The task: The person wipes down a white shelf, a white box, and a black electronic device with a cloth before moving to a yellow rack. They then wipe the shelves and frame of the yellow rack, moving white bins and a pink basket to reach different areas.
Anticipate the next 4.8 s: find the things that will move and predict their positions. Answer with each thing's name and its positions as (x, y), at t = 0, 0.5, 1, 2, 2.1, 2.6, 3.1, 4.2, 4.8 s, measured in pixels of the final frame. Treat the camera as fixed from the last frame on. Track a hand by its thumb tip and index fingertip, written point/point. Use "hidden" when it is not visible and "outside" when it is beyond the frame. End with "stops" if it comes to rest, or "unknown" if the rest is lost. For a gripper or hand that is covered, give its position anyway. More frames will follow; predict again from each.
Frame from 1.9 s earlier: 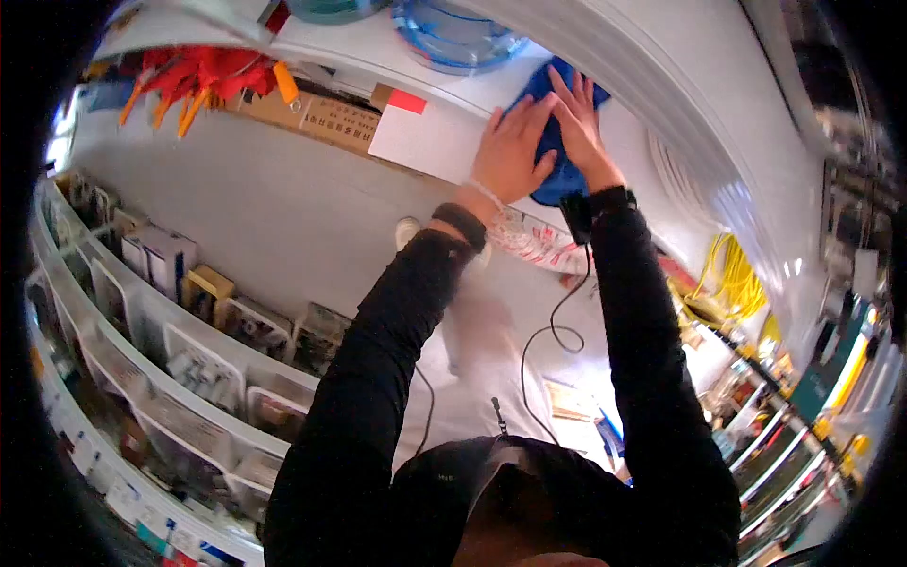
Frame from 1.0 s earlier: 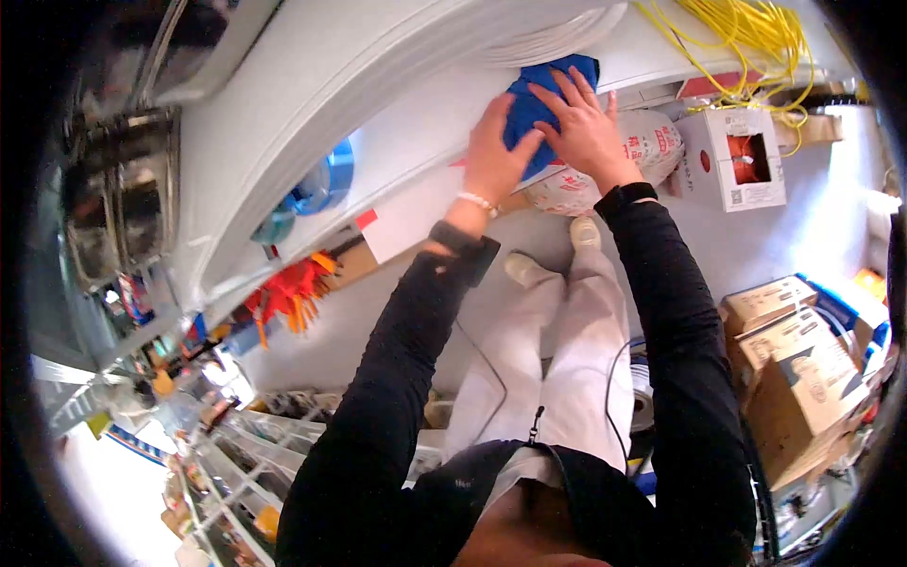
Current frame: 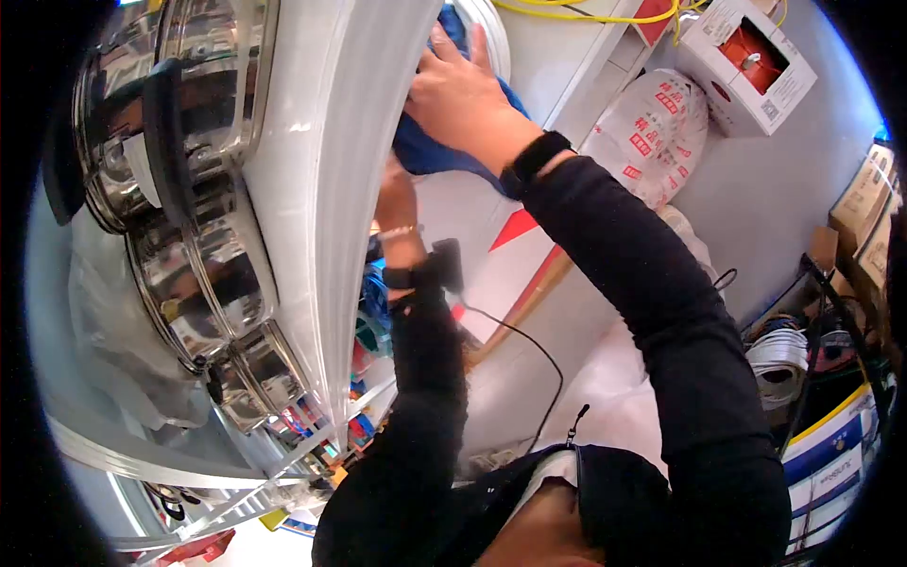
blue and gray cleaning cloth: (446, 125) (416, 136) (464, 143) (463, 203) (472, 204) (541, 103) (557, 21) (570, 35) (569, 24)
left hand: (384, 141)/(368, 125) (351, 160)/(354, 134) (355, 157)/(346, 139) (433, 245)/(419, 245) (461, 230)/(440, 218) (579, 130)/(540, 92) (588, 32)/(528, 6) (589, 78)/(537, 25) (599, 72)/(546, 31)
right hand: (408, 94)/(396, 71) (413, 153)/(399, 139) (412, 110)/(391, 104) (466, 246)/(459, 236) (486, 228)/(474, 213) (565, 83)/(551, 87) (565, 12)/outside (588, 55)/(553, 16) (602, 29)/(578, 3)

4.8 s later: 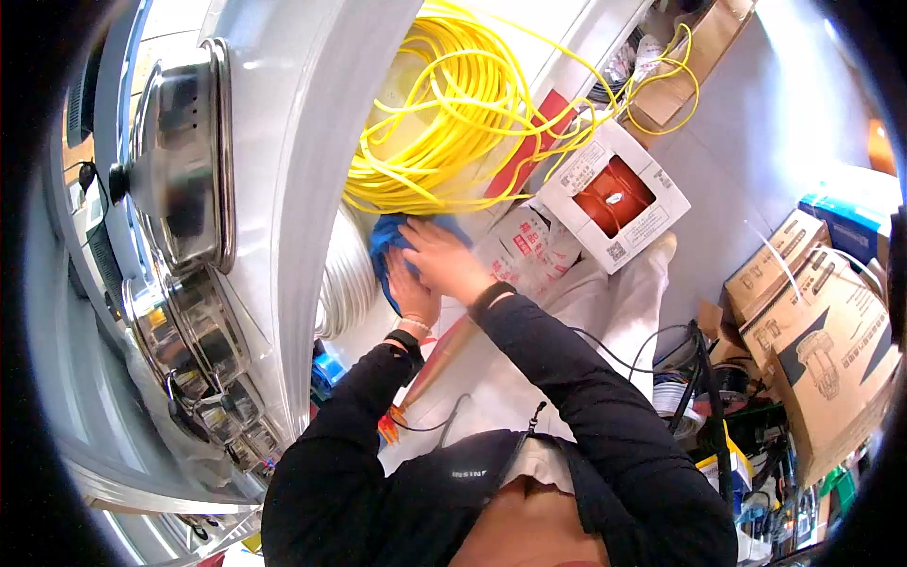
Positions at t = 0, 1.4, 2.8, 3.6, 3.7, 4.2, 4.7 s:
blue and gray cleaning cloth: (408, 252) (436, 247) (525, 290) (528, 266) (529, 261) (505, 282) (481, 301)
coil of yellow cable: (425, 116) (440, 105) (431, 125) (431, 110) (432, 107) (428, 120) (436, 112)
left hand: (436, 272)/(398, 249) (407, 227)/(414, 229) (481, 263)/(480, 239) (539, 187)/(541, 176) (528, 186)/(545, 186) (491, 211)/(516, 237) (476, 240)/(481, 262)
right hand: (423, 270)/(408, 250) (725, 135)/(716, 130) (531, 178)/(531, 156) (557, 223)/(534, 180) (567, 226)/(540, 186) (617, 156)/(566, 172) unknown

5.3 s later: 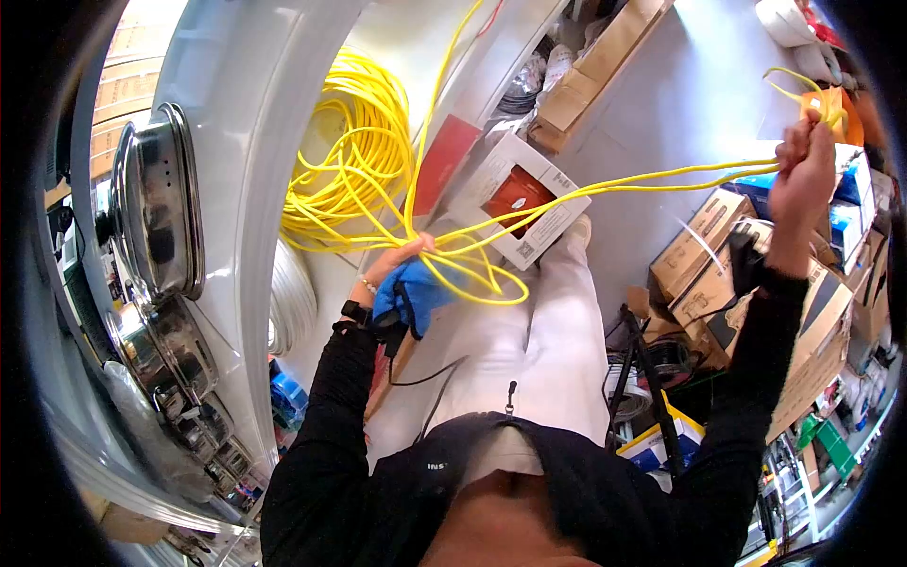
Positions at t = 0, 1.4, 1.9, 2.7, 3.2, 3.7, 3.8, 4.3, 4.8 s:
blue and gray cleaning cloth: (411, 293) (413, 303) (417, 304) (349, 160) (315, 158) (314, 176) (318, 190) (289, 298) (297, 268)
coil of yellow cable: (347, 153) (349, 163) (351, 160) (352, 118) (343, 133) (343, 139) (342, 131) (331, 180) (345, 145)
left hand: (421, 241)/(429, 248) (417, 289)/(411, 285) (411, 277)/(412, 279) (265, 166)/(284, 167) (254, 138)/(273, 132) (233, 179)/(252, 166) (230, 204)/(248, 189) (248, 310)/(261, 284) (270, 303)/(267, 288)
right hand: (819, 121)/(802, 105) (506, 147)/(492, 151) (449, 142)/(440, 135) (276, 177)/(264, 159) (388, 214)/(421, 130) (394, 174)/(406, 172) (363, 142)/(375, 156) (261, 79)/(251, 83) (421, 104)/(451, 73)

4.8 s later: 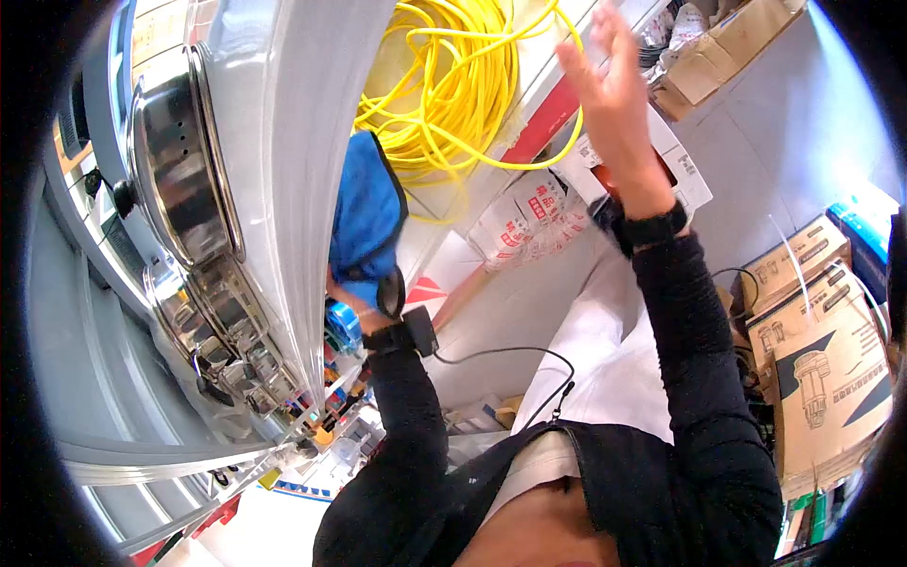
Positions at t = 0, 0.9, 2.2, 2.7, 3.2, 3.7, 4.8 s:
blue and gray cleaning cloth: (367, 220) (469, 181) (447, 196) (569, 256) (430, 228) (415, 209) (447, 189)
coil of yellow cable: (437, 88) (426, 101) (395, 58) (437, 91) stops
left hand: (330, 262)/(329, 239) (420, 141)/(458, 131) (391, 149)/(436, 158) (511, 303)/(513, 263) (402, 247)/(388, 241) (438, 238)/(412, 229) (459, 208)/(425, 193)
right hand: (555, 49)/(597, 14) (340, 57)/(305, 43) (480, 59)/(495, 8) (604, 220)/(596, 208) (440, 180)/(438, 170) (427, 244)/(408, 214) (462, 191)/(442, 160)

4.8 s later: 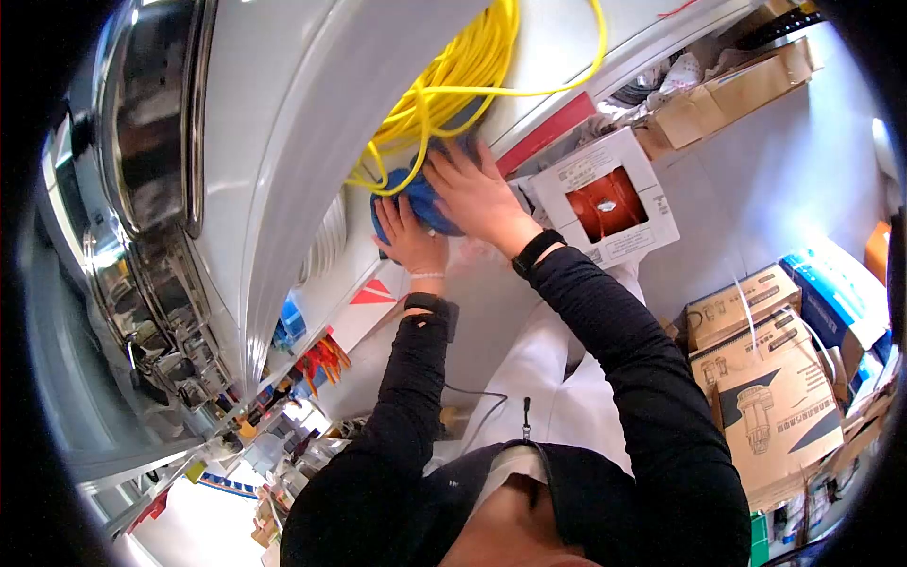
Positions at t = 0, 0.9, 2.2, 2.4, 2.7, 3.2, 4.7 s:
blue and gray cleaning cloth: (425, 191) (511, 59) (664, 98) (576, 25) (554, 32) hidden hidden
coil of yellow cable: (446, 78) (446, 78) (435, 74) (436, 103) (441, 74) (456, 75) (456, 75)
left hand: (432, 213)/(400, 192) (533, 147)/(508, 104) (339, 79)/(338, 74) (354, 76)/(356, 68) (371, 80)/(364, 70) (743, 135)/(743, 70) unknown
right hand: (443, 196)/(429, 160) (521, 75)/(524, 32) (780, 94)/(707, 24) outside (568, 8)/outside (597, 3)/outside unknown

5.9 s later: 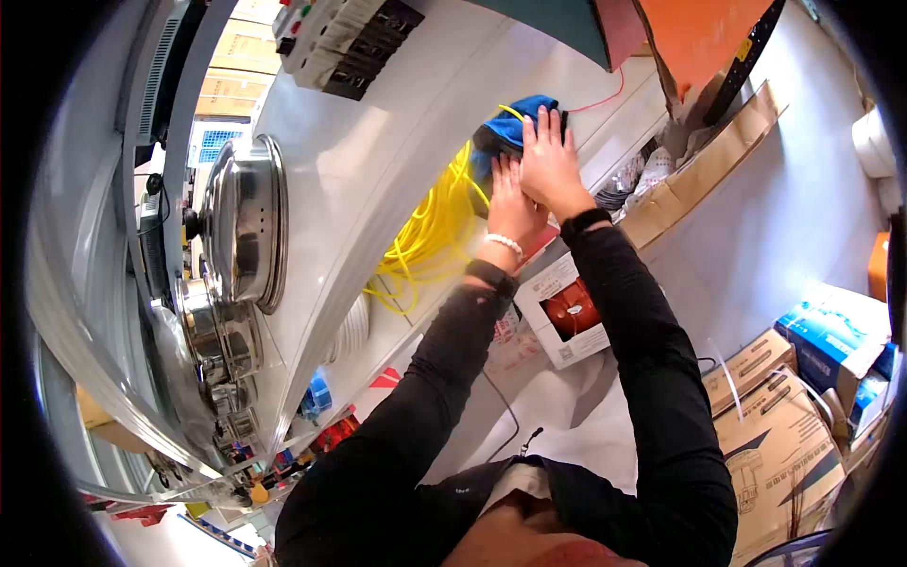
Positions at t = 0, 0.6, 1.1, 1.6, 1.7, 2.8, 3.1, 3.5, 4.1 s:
blue and gray cleaning cloth: (513, 139) (533, 100) (548, 71) (549, 115) (556, 121) (538, 155) (538, 154) (535, 157) (504, 202)
coil of yellow cable: (429, 224) (429, 224) (429, 224) (429, 224) (424, 231) (445, 232) (445, 233) (449, 231) (430, 236)
left hand: (543, 195)/(524, 155) (523, 146)/(507, 124) (575, 117)/(563, 80) (557, 183)/(548, 154) (522, 172)/(523, 161) (405, 243)/(389, 232) (430, 237)/(409, 224) (411, 217)/(397, 208) (410, 252)/(398, 235)
right hand: (517, 158)/(530, 117) (496, 115)/(486, 97) (558, 67)/(574, 44) (577, 105)/(587, 80) (579, 108)/(586, 82) (539, 148)/(562, 113) (540, 151)/(562, 113) (542, 150)/(559, 113) (517, 210)/(518, 187)

